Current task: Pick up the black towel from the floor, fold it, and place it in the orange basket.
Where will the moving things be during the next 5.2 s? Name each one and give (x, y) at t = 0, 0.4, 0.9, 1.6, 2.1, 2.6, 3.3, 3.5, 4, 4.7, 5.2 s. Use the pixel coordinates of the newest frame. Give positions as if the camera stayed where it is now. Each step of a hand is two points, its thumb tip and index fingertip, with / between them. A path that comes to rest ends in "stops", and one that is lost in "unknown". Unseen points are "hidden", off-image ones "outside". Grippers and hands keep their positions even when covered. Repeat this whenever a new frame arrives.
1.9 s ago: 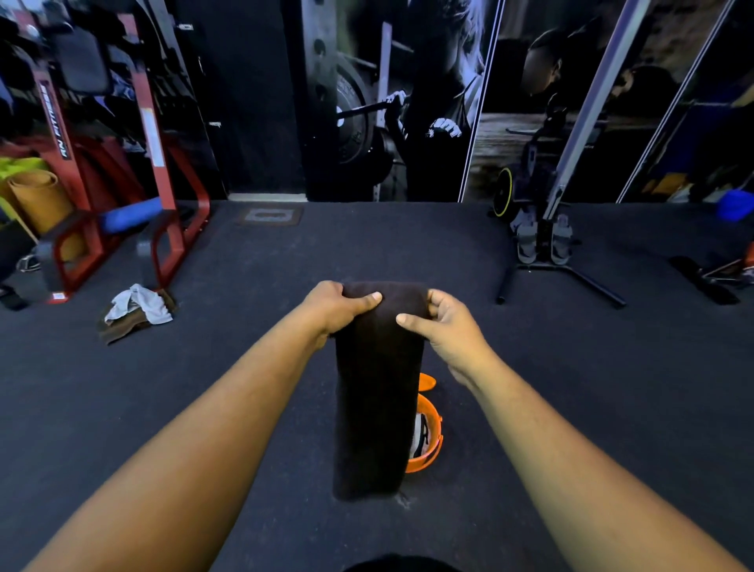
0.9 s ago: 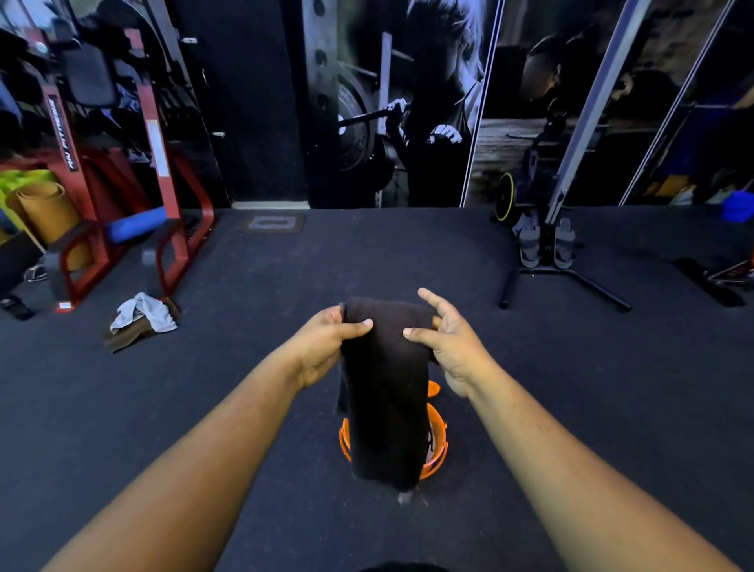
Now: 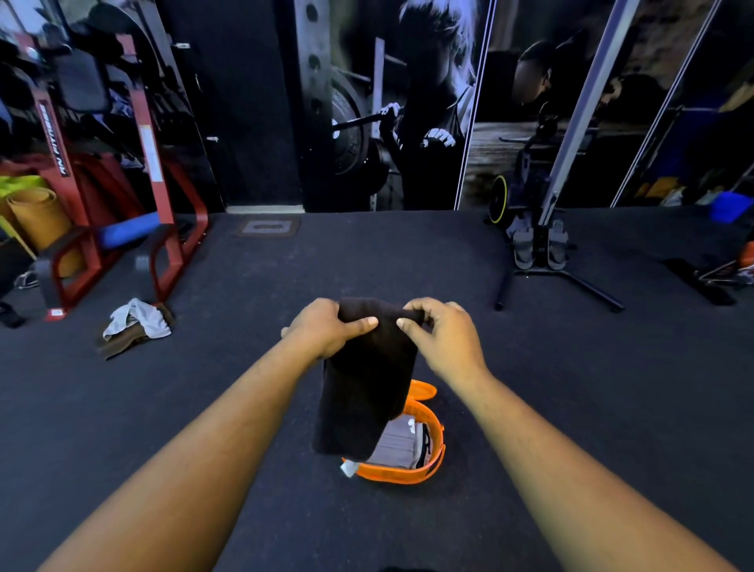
black towel: (368, 377) (372, 392) (381, 360) (391, 406) (379, 367) (363, 359) (392, 356) (399, 357) (396, 416) (387, 426) (387, 439)
left hand: (387, 314)/(353, 327) (376, 312)/(360, 322) (381, 374)/(357, 310) (375, 362)/(342, 337) (361, 360)/(358, 314) (352, 349)/(345, 331) (385, 353)/(382, 349) (383, 361)/(380, 358) (378, 413)/(371, 420) (386, 432)/(381, 415) (384, 448)/(380, 424)
right hand: (399, 322)/(403, 311) (403, 314)/(405, 311) (406, 274)/(405, 267) (397, 368)/(415, 333) (403, 360)/(407, 337) (385, 304)/(389, 297) (417, 347)/(419, 353) (424, 355)/(428, 353) (415, 406)/(420, 400) (391, 423)/(396, 411) (385, 444)/(394, 426)

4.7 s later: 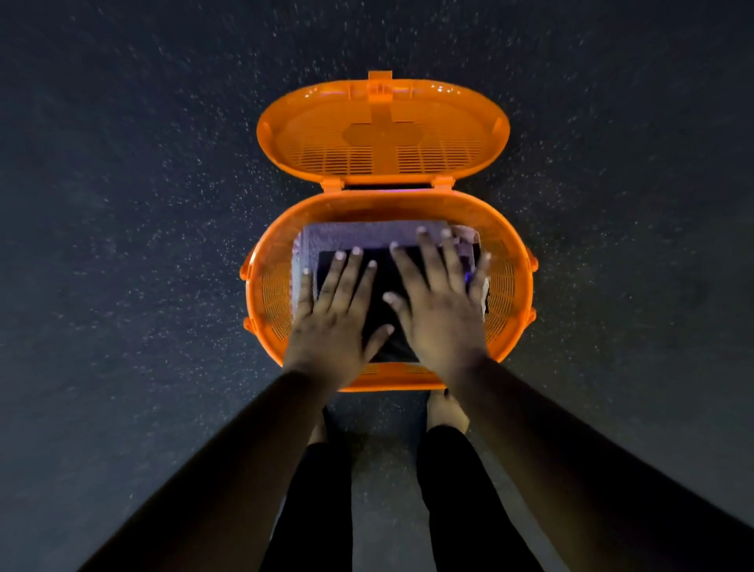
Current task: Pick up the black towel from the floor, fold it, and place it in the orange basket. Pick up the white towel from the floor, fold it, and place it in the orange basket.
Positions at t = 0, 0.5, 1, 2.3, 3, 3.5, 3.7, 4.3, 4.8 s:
right hand: (392, 296)/(405, 248) (378, 307)/(396, 253) (379, 301)/(398, 248) unknown

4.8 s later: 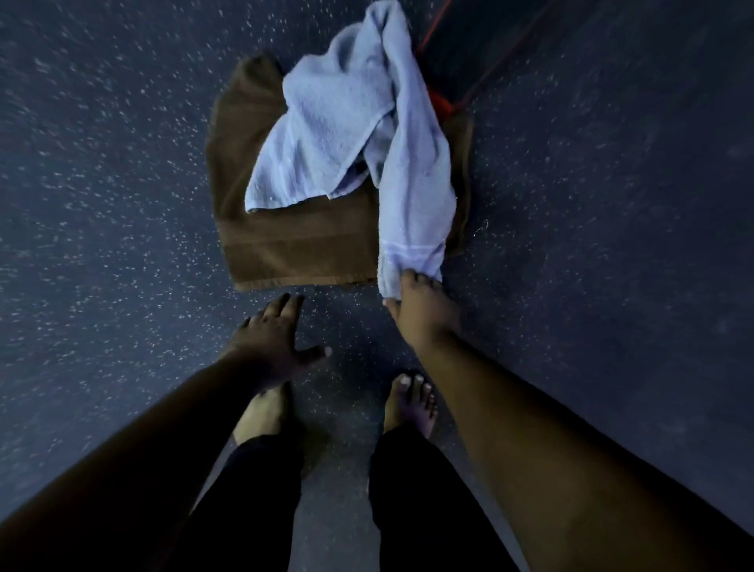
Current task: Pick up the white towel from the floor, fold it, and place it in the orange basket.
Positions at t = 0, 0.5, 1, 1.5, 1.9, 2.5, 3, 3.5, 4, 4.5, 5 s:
white towel: (371, 142) (428, 128) hidden hidden hidden hidden hidden hidden hidden hidden hidden
left hand: (330, 342)/(295, 285) (375, 509)/(314, 345) unknown
right hand: (392, 299)/(404, 284) (517, 409)/(520, 407) unknown

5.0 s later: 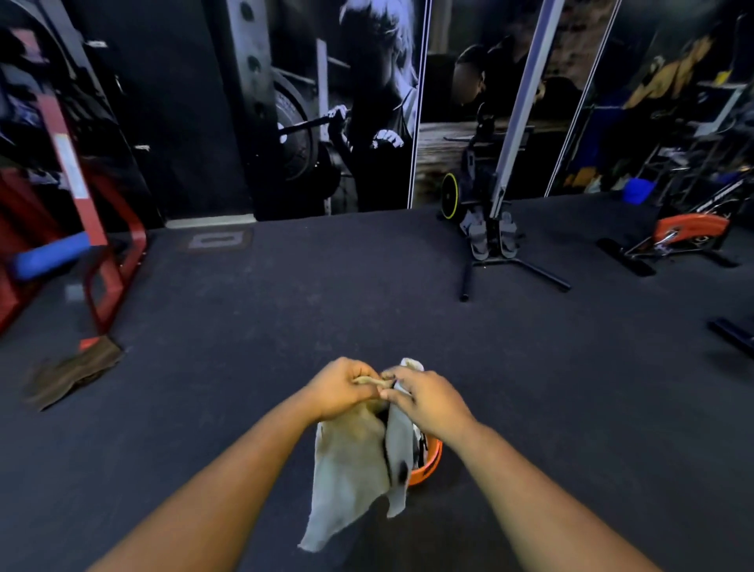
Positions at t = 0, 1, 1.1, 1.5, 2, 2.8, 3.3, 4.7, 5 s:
white towel: (359, 454) (345, 455) (347, 457) (343, 410) (369, 396) (385, 388) (366, 423) (415, 328) (402, 370)
left hand: (379, 393)/(379, 388) (358, 387)/(367, 368) (364, 392)/(369, 368) (303, 313)/(312, 309) (301, 280)/(310, 279) (368, 309)/(376, 300) (384, 309)/(382, 291) (385, 263)/(387, 272) (372, 248)/(391, 268)
right hand: (384, 389)/(386, 379) (366, 378)/(370, 382) (366, 377)/(372, 383) (401, 365)/(423, 374) (434, 297)/(453, 296) (406, 306)/(406, 310) (388, 307)/(372, 312) (438, 228)/(449, 213) (415, 342)/(407, 338)

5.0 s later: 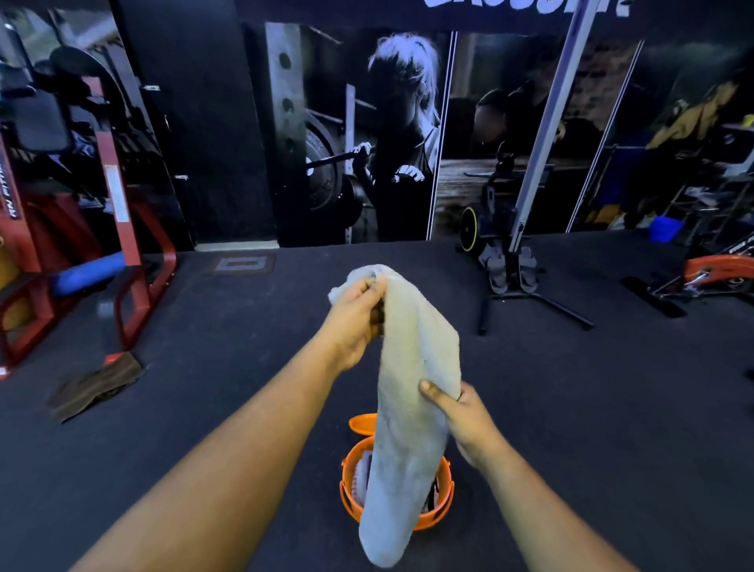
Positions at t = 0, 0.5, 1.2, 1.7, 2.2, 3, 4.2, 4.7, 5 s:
white towel: (409, 407) (401, 447) (410, 426) (393, 438) (393, 403) (426, 393) (400, 408) (432, 425) (431, 412)
left hand: (384, 283)/(402, 303) (414, 376)/(417, 374) (389, 364)/(393, 359) (388, 341)/(382, 357) (396, 332)/(385, 325) (424, 371)/(419, 362) (410, 352)/(395, 337) (431, 367)/(407, 358) (441, 369)/(419, 373)
right hand: (423, 379)/(416, 373) (428, 391)/(418, 394) (416, 370)/(417, 353) (426, 363)/(429, 362) (431, 343)/(440, 338) (483, 260)/(480, 269) (431, 382)/(439, 362) (437, 362)/(447, 345) (462, 402)/(484, 409)

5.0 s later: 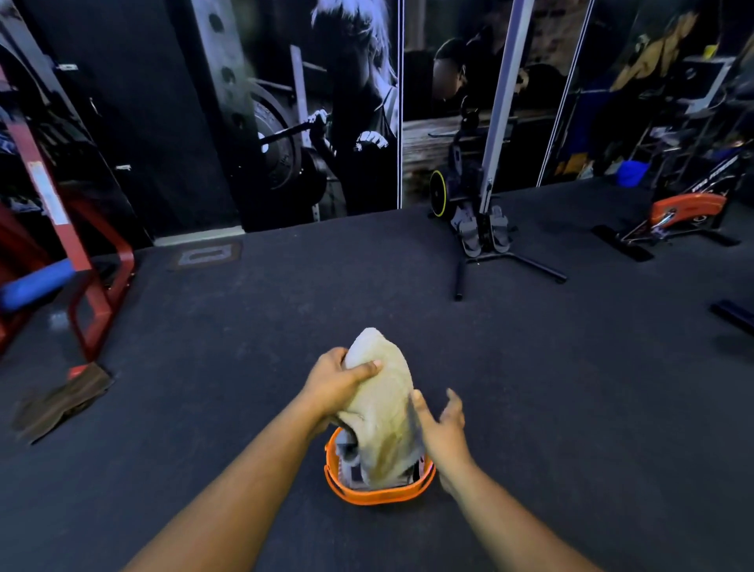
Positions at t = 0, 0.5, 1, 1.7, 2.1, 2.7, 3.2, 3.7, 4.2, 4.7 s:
white towel: (379, 407) (395, 407) (378, 444) (379, 446) (380, 457) (380, 457) (379, 458) (373, 464) stops
left hand: (385, 361)/(365, 366) (352, 371)/(350, 385) (345, 422)/(344, 436) (364, 445)/(352, 431) (378, 459)/(371, 437) (378, 464)/(369, 440) (378, 467)/(369, 440) (372, 439)/(355, 427) (317, 422)/(283, 407) (123, 436)/(78, 430)
right hand: (414, 390)/(443, 391) (423, 389)/(429, 394) (399, 417)/(405, 427) (394, 437)/(401, 417) (377, 462)/(380, 439) (380, 455)/(388, 434) (381, 457)/(389, 436) (381, 441)/(388, 416) (326, 421)/(337, 387) (147, 424)/(162, 382)

